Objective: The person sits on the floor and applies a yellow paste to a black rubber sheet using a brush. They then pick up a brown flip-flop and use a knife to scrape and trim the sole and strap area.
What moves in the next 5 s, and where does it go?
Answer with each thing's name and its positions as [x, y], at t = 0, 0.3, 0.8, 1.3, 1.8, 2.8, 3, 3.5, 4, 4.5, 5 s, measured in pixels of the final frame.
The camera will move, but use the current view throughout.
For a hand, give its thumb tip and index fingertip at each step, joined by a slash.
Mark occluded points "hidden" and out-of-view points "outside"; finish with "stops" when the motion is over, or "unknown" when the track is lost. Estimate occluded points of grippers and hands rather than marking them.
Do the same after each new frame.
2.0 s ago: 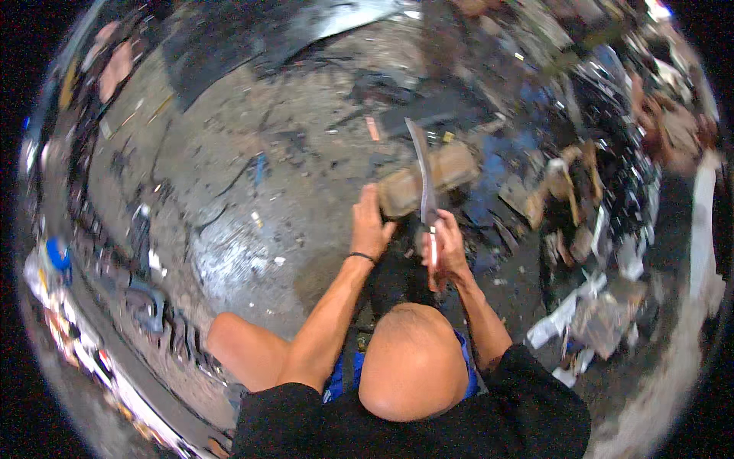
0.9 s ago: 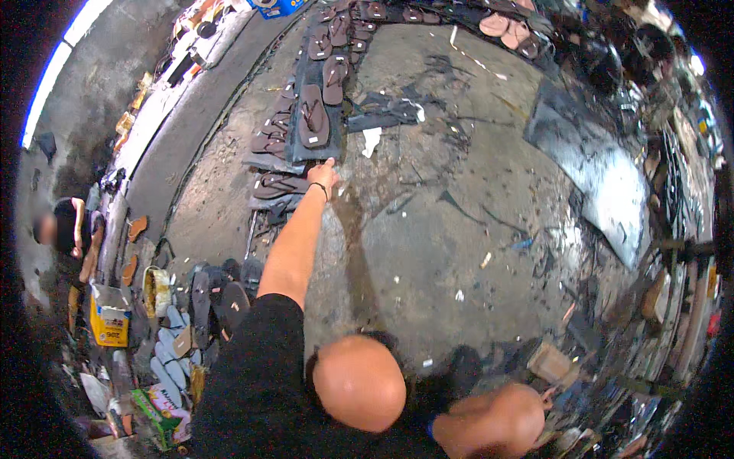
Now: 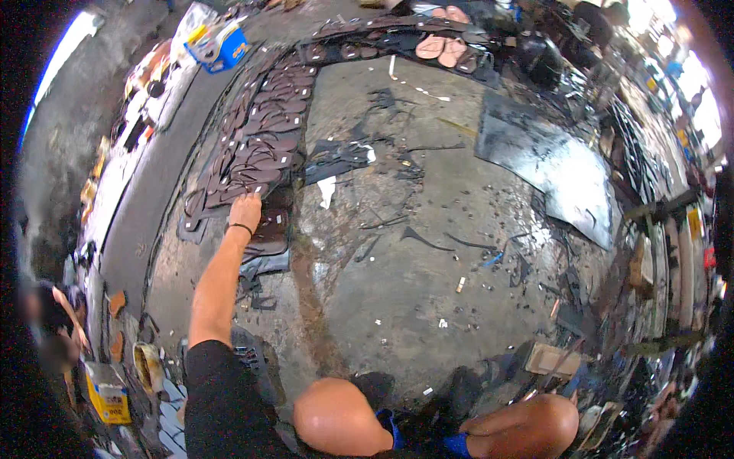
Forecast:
black rubber sheet with brown flip-flops attached: [266, 138] [402, 150] [495, 387] [398, 321] [419, 275] [432, 294] [443, 282] [422, 262] [447, 254] [466, 325] [551, 284]
left hand: [258, 205]/[257, 203] [408, 222]/[403, 219] [397, 395]/[392, 369] [408, 372]/[392, 354] [366, 305]/[373, 313] [383, 301]/[376, 295] [413, 356]/[393, 332] [377, 308]/[366, 300] [390, 304]/[375, 303] [422, 353]/[442, 341] [471, 300]/[486, 287]
right hand: [553, 361]/[572, 352] [465, 304]/[499, 262] [462, 343]/[475, 321] [451, 348]/[465, 334] [462, 350]/[478, 308] [470, 309]/[476, 296] [483, 280]/[482, 284] [455, 293]/[461, 280] [449, 250]/[479, 239] [513, 208]/[518, 202] [605, 307]/[601, 311]

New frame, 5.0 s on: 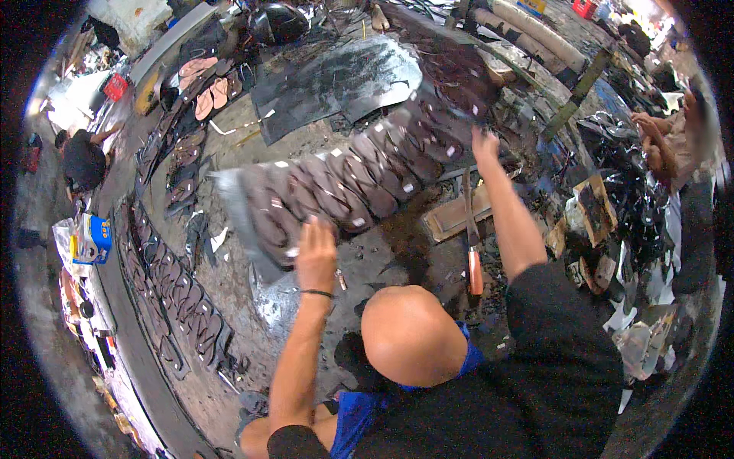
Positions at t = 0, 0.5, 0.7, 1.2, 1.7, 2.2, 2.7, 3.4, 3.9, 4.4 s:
long knife with orange handle: [471, 233] [472, 225] [476, 239] [515, 236] [511, 257] [502, 290] [379, 331] [349, 310] [327, 293] [407, 289]
black rubber sheet with brown flip-flops attached: [373, 172] [364, 190] [383, 186] [375, 189] [374, 184] [403, 200] [376, 220] [345, 253] [337, 262] [383, 214]
brown flip-flop: [268, 213] [291, 249] [295, 239] [297, 249] [289, 214] [319, 260] [310, 276] [307, 300] [327, 275] [301, 267]
brown flip-flop: [304, 201] [312, 231] [324, 221] [317, 226] [310, 220] [361, 261] [333, 274] [302, 297] [332, 268] [326, 244]
long dark rubber offcut strip: hidden hidden hidden hidden hidden hidden [289, 294] [294, 315] [264, 347] [264, 347]
left hand: [320, 249]/[320, 230] [289, 261]/[276, 262] [282, 223]/[279, 233] [292, 256]/[295, 261] [297, 225]/[310, 235] [325, 283]/[352, 275] [314, 320]/[334, 333] [314, 349]/[333, 365] [307, 311]/[329, 300] [315, 289]/[325, 284]
right hand: [465, 128]/[469, 132] [482, 252]/[485, 244] [479, 238]/[477, 234] [508, 248]/[513, 240] [489, 278]/[494, 278] [497, 333]/[493, 319] [403, 367]/[405, 352] [314, 319]/[308, 299] [345, 341]/[346, 334] [423, 346]/[426, 332]

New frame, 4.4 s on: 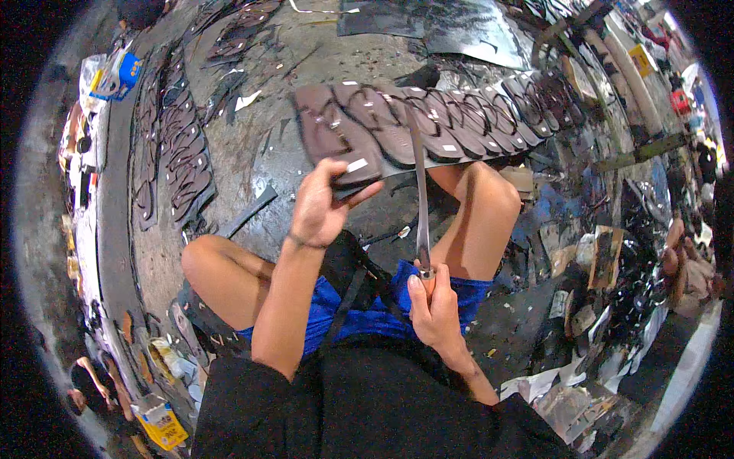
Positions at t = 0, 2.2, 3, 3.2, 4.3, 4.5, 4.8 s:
long knife with orange handle: [422, 218] [311, 151] [381, 218] [387, 188] [316, 290] [281, 276] [287, 289]
black rubber sheet with brown flip-flops attached: [447, 124] [428, 134] stops
brown flip-flop: [337, 135] [319, 275] [283, 262] [270, 234] [268, 277] [266, 284] [265, 290]
brown flip-flop: [376, 123] [352, 159] stops
left hand: [339, 162]/[352, 163] [314, 272]/[308, 246] [234, 233]/[239, 224] [243, 266]/[256, 237] [268, 292]/[286, 275] [269, 302]/[286, 285] [259, 309]/[284, 298]
right hand: [413, 281]/[421, 270] [308, 204]/[313, 202] [362, 283]/[372, 265] [343, 268]/[357, 248] [355, 320]/[355, 299] [341, 309]/[329, 286] [346, 316]/[340, 299]

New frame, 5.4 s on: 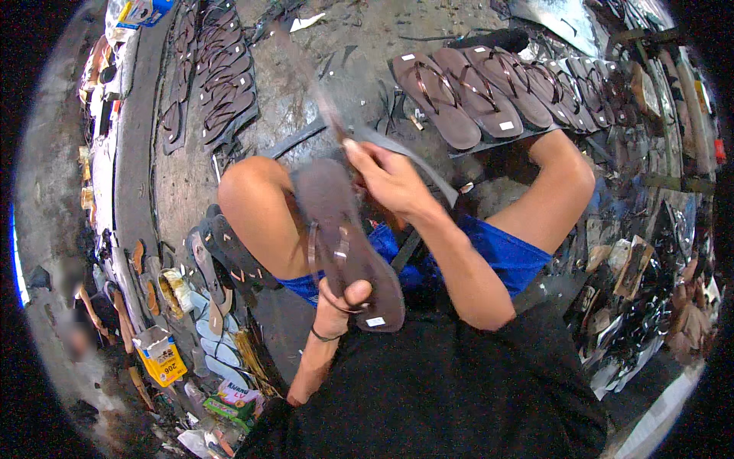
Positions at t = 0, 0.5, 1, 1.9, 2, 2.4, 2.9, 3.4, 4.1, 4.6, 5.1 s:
long knife with orange handle: [327, 109] [348, 209] [343, 239] [323, 101] [336, 86] [365, 190] [382, 255] [329, 214] [400, 192] [357, 270] [410, 196]
brown flip-flop: [347, 247] [281, 273] [294, 283] [319, 198] [309, 202] [312, 192] [324, 223] [315, 230] [330, 250] [312, 284] [287, 273]
left hand: [364, 289]/[358, 259] [256, 211]/[258, 184] [270, 233]/[285, 213] [303, 208]/[261, 188] [350, 309]/[341, 260] [302, 174]/[336, 163] [344, 236]/[329, 211] [314, 237]/[346, 239] [294, 196]/[307, 183] [250, 227]/[268, 211] [274, 230]/[279, 201]
right hand: [343, 159]/[345, 166] [415, 254]/[415, 226] [417, 271]/[416, 242] [440, 201]/[396, 151] [431, 213]/[395, 161] [422, 263]/[426, 232] [439, 302]/[442, 278] [380, 251]/[376, 220] [413, 196]/[414, 168] [418, 299]/[420, 278] [402, 211]/[400, 186]

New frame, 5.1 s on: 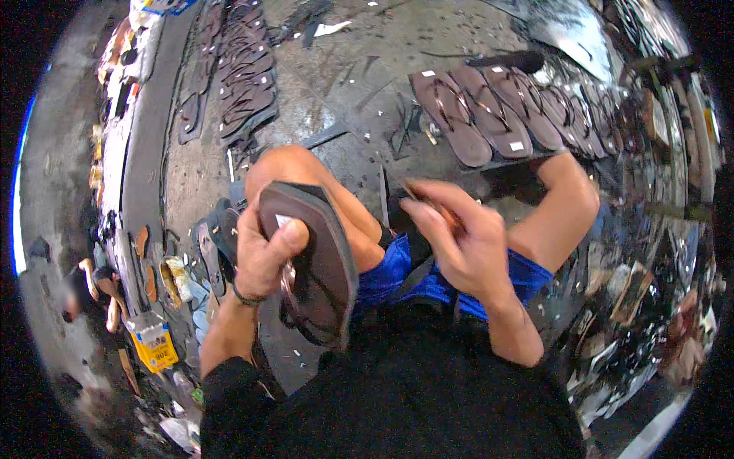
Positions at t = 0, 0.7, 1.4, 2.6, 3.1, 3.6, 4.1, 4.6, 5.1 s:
long knife with orange handle: [430, 207] [375, 282] [559, 184] [458, 194] [452, 203] [428, 150] [399, 95] [387, 276] [346, 188]
black rubber sheet with brown flip-flops attached: [516, 112] [516, 112] [516, 112] [517, 125] [511, 125] [518, 126] [530, 119] stops
brown flip-flop: [310, 264] [373, 288] outside hidden hidden hidden hidden hidden hidden
brown flip-flop: [451, 117] [451, 117] [451, 117] [429, 124] [424, 133] [422, 138] [370, 142] [327, 195] [332, 202]
left hand: [299, 223]/[303, 197] [378, 314]/[375, 282] [377, 60]/[404, 68] [436, 136]/[448, 154] [433, 145]/[447, 157] [429, 144]/[444, 154] [383, 178]/[399, 173] [316, 229]/[353, 239] [317, 224]/[352, 237]
right hand: [421, 219]/[421, 196] [453, 314]/[454, 288] [531, 233]/[538, 209] [455, 208]/[466, 206] [444, 207]/[449, 210] [435, 167]/[438, 151] [409, 131]/[410, 121] [443, 313]/[441, 290] [387, 232]/[390, 206]

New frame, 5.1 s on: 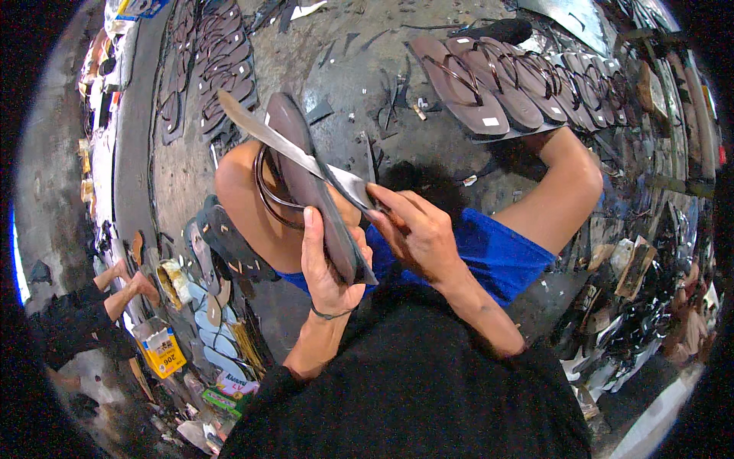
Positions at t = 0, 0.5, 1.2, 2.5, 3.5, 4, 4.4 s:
long knife with orange handle: [327, 172] [377, 193] [344, 229] [361, 277] [399, 204] [393, 241] [359, 126]
brown flip-flop: [312, 189] [355, 260] [320, 274] [347, 311] [305, 180] [323, 217] [356, 261]
left hand: [298, 215]/[337, 225] [328, 216]/[323, 188] [262, 197]/[272, 185] [362, 308]/[366, 272] [285, 174]/[312, 154] [321, 227]/[342, 211] [350, 266]/[352, 229]
right hand: [375, 215]/[376, 187] [370, 210]/[379, 179] [406, 277]/[407, 249] [457, 302]/[446, 272] [452, 275]/[455, 243] [422, 274]/[424, 248] [371, 206]/[380, 176]

